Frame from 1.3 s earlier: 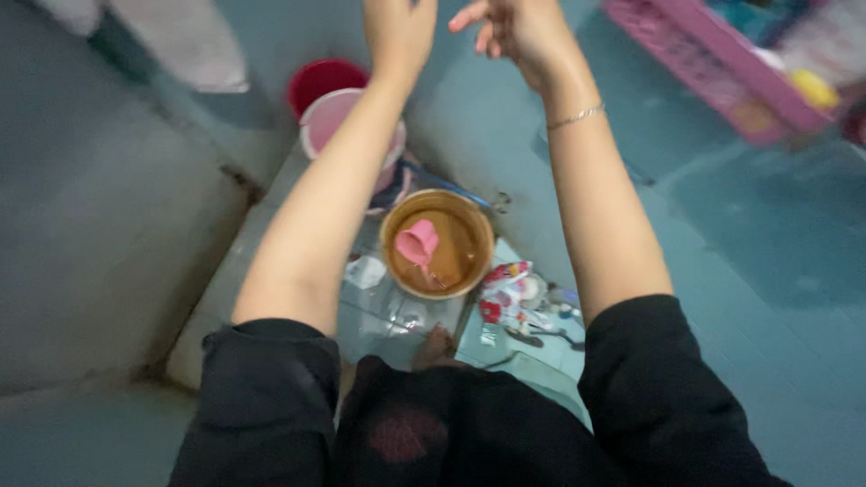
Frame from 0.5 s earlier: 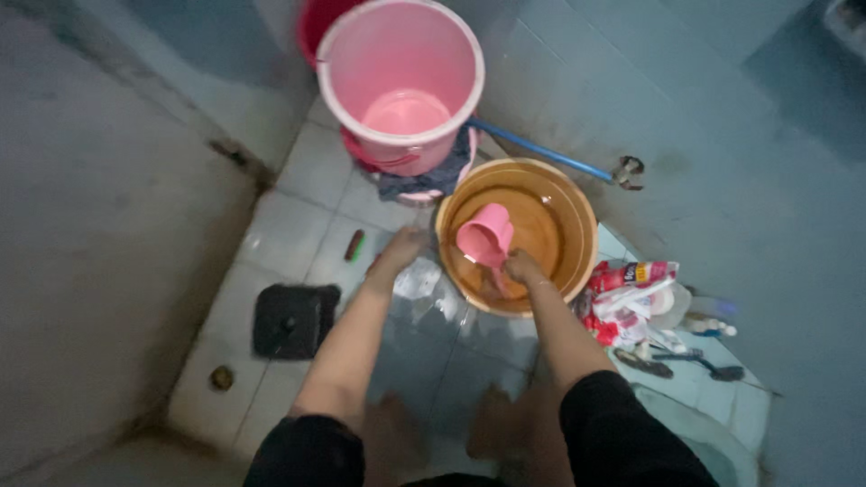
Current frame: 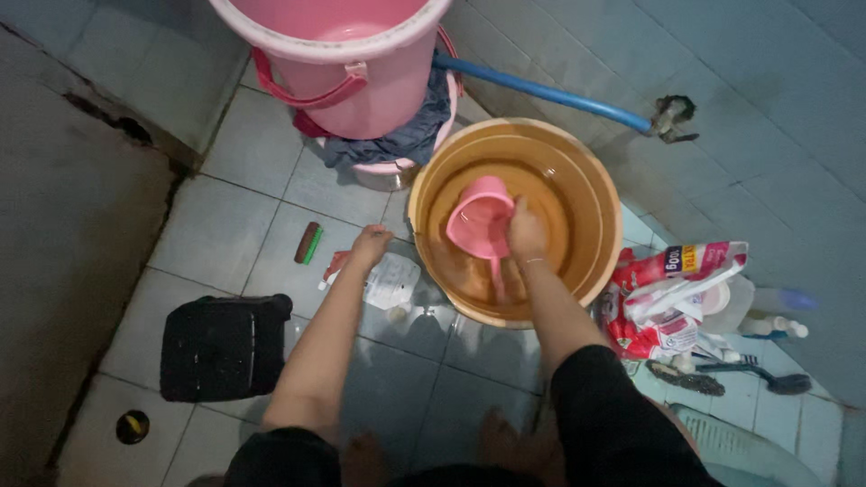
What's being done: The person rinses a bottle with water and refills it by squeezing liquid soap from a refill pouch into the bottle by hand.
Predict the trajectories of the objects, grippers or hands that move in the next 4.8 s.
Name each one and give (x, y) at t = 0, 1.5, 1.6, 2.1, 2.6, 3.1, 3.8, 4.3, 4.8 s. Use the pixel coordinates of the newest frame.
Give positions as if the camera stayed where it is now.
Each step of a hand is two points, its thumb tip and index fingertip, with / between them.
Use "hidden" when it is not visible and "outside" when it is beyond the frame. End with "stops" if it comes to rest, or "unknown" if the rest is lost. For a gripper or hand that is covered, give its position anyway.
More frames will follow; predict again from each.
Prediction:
pink plastic water dipper: (482, 221) (195, 260) (175, 280) (159, 337) (156, 342) (169, 357) stops
white Dove refill pouch: (384, 280) (384, 280) (374, 276) (347, 266) (337, 261) (329, 267) (295, 278) (337, 261) (377, 264)
left hand: (396, 231)/(387, 225) (141, 273)/(179, 270) (90, 310)/(141, 295) (143, 368)/(139, 352) (146, 373)/(138, 370) (273, 279)/(258, 252) (304, 268)/(295, 275) (329, 257)/(329, 252) (360, 250)/(363, 241)
right hand: (514, 213)/(518, 201) (223, 204)/(224, 194) (208, 219)/(208, 207) (363, 283)/(361, 264) (358, 287)/(353, 270) (346, 241)/(343, 236) (381, 304)/(377, 282) (368, 252)/(371, 243) (400, 265)/(400, 242)

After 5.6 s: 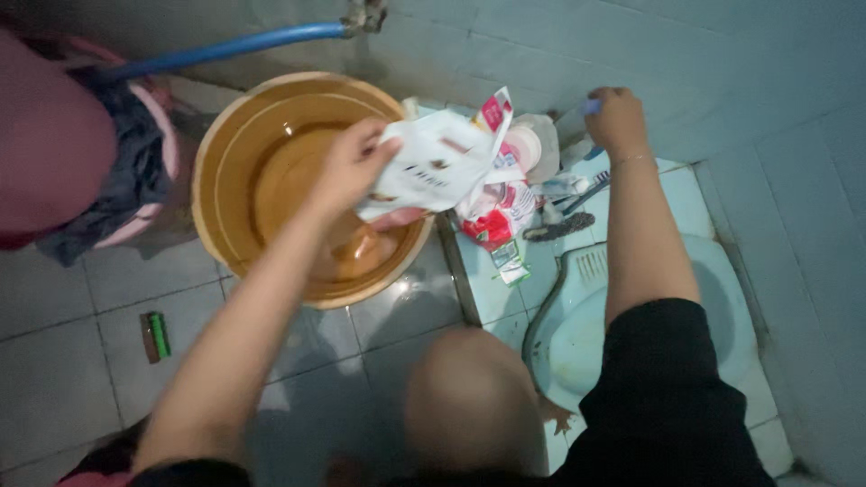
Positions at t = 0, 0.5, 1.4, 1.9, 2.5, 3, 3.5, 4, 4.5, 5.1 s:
white Dove refill pouch: (433, 162) (546, 66) (340, 201) (131, 332) (121, 347) (121, 365) (140, 330) (125, 418) stops
translucent white plastic bottle: (574, 122) (579, 135) (303, 136) (67, 302) (58, 364) (31, 398) (72, 369) (38, 373) (42, 326) (76, 301)
purple bottle cap: (591, 106) (593, 125) (334, 49) hidden hidden outside outside outside (61, 240) (59, 261)
left hand: (400, 143)/(399, 136) (509, 64)/(534, 44) (331, 158)/(309, 136) (93, 310)/(83, 281) (68, 347)/(79, 335) (83, 367)/(62, 354) (105, 351)/(88, 330) (71, 362)/(45, 358) (65, 303)/outside (116, 295)/(93, 289)
right hand: (588, 116)/(588, 97) (598, 138)/(599, 117) (327, 78)/(316, 48) outside/(50, 197) outside/(21, 263) outside outside (101, 299)/(97, 292) (30, 250)/(17, 266) (28, 271)/(34, 253)

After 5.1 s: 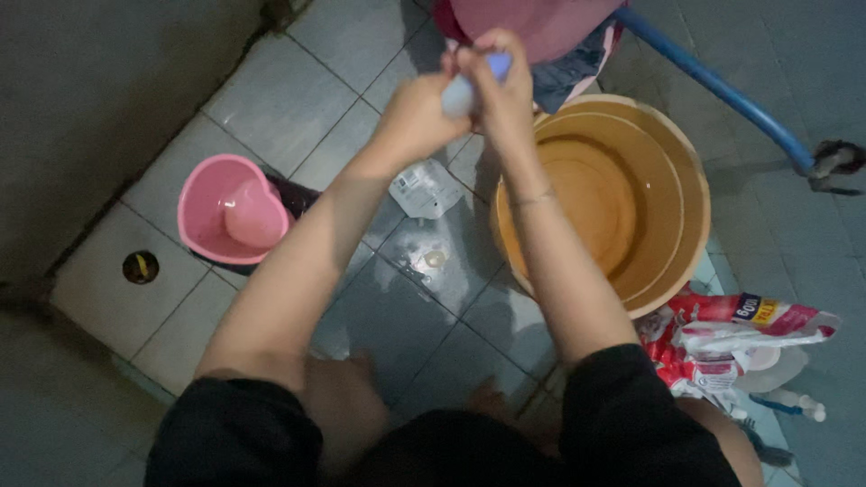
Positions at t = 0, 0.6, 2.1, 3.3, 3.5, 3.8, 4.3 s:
translucent white plastic bottle: (460, 95) (443, 207) (401, 99) (411, 110) (410, 115) (387, 132) (345, 130)
purple bottle cap: (495, 65) (450, 161) (469, 136) hidden hidden hidden hidden
left hand: (475, 116)/(466, 97) (455, 176)/(447, 162) (445, 136)/(450, 100) (450, 157)/(456, 150) (437, 161)/(458, 151) (421, 153)/(428, 117) (357, 143)/(342, 116)
right hand: (480, 51)/(492, 45) (548, 222)/(538, 218) (470, 108)/(460, 108) (433, 201)/(425, 195) (442, 199)/(444, 189) (452, 147)/(452, 118) (447, 241)/(448, 232)

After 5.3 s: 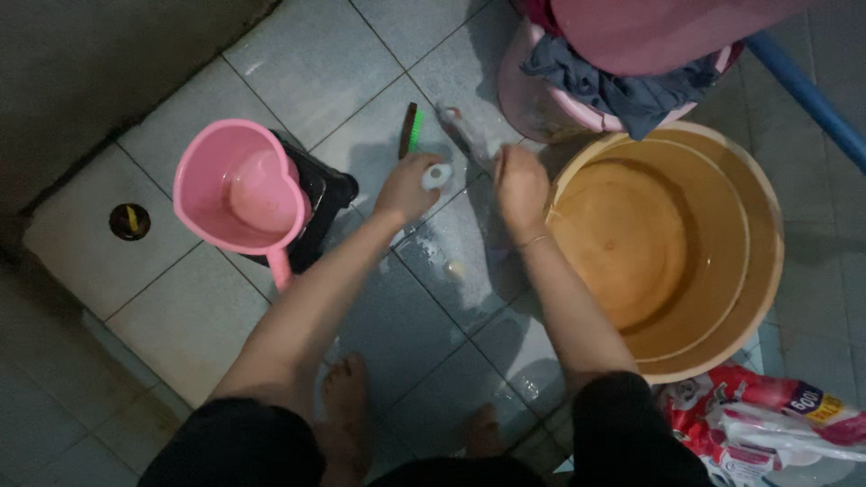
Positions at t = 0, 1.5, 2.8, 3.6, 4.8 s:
white Dove refill pouch: (471, 142) hidden hidden hidden (806, 386)
translucent white plastic bottle: (433, 179) (463, 213) stops
left hand: (437, 190)/(440, 158) (541, 178)/(549, 166) (621, 127)/(583, 128) (628, 237)/(645, 176) (564, 234)/(556, 213)
right hand: (500, 156)/(505, 153) (755, 159)/outside (669, 157)/(655, 152) (660, 211)/(671, 155) (602, 240)/(613, 198)

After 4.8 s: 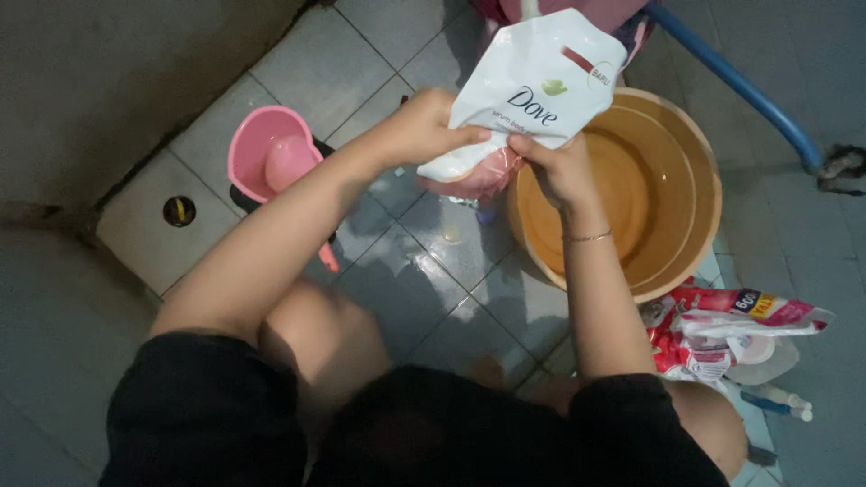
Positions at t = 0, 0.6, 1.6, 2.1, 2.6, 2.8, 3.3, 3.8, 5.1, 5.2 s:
white Dove refill pouch: (525, 103) (490, 137) (425, 228) (424, 223) (424, 225) (424, 225) (427, 221) stops
left hand: (482, 142)/(478, 132) (463, 165)/(466, 153) (426, 234)/(422, 230) (427, 220)/(422, 226) (431, 217)/(436, 207) (433, 216)/(429, 210) (435, 205)/(435, 206) (436, 203)/(432, 206) (433, 187)/(439, 203) (431, 188)/(435, 206)
right hand: (512, 144)/(517, 113) (497, 186)/(490, 139) (457, 235)/(444, 221) (448, 216)/(442, 205) (443, 204)/(438, 205) (444, 203)/(438, 203) (445, 198)/(443, 205) (445, 194)/(438, 198) (451, 180)/(449, 197) (451, 181)/(453, 194)

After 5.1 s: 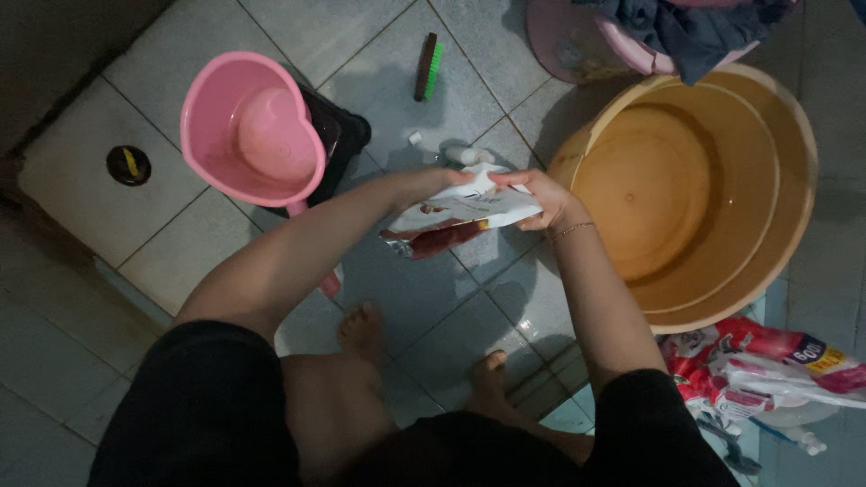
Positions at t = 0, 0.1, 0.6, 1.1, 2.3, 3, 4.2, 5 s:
white Dove refill pouch: (460, 212) (461, 213) (459, 212) (466, 219) outside hidden hidden hidden
left hand: (472, 179)/(472, 193) (468, 179)/(467, 197) (445, 168)/(446, 152) (474, 181)/(480, 166) unknown
right hand: (496, 176)/(489, 195) (495, 176)/(494, 192) (495, 177)/(493, 192) (500, 189)/(503, 208) outside unknown

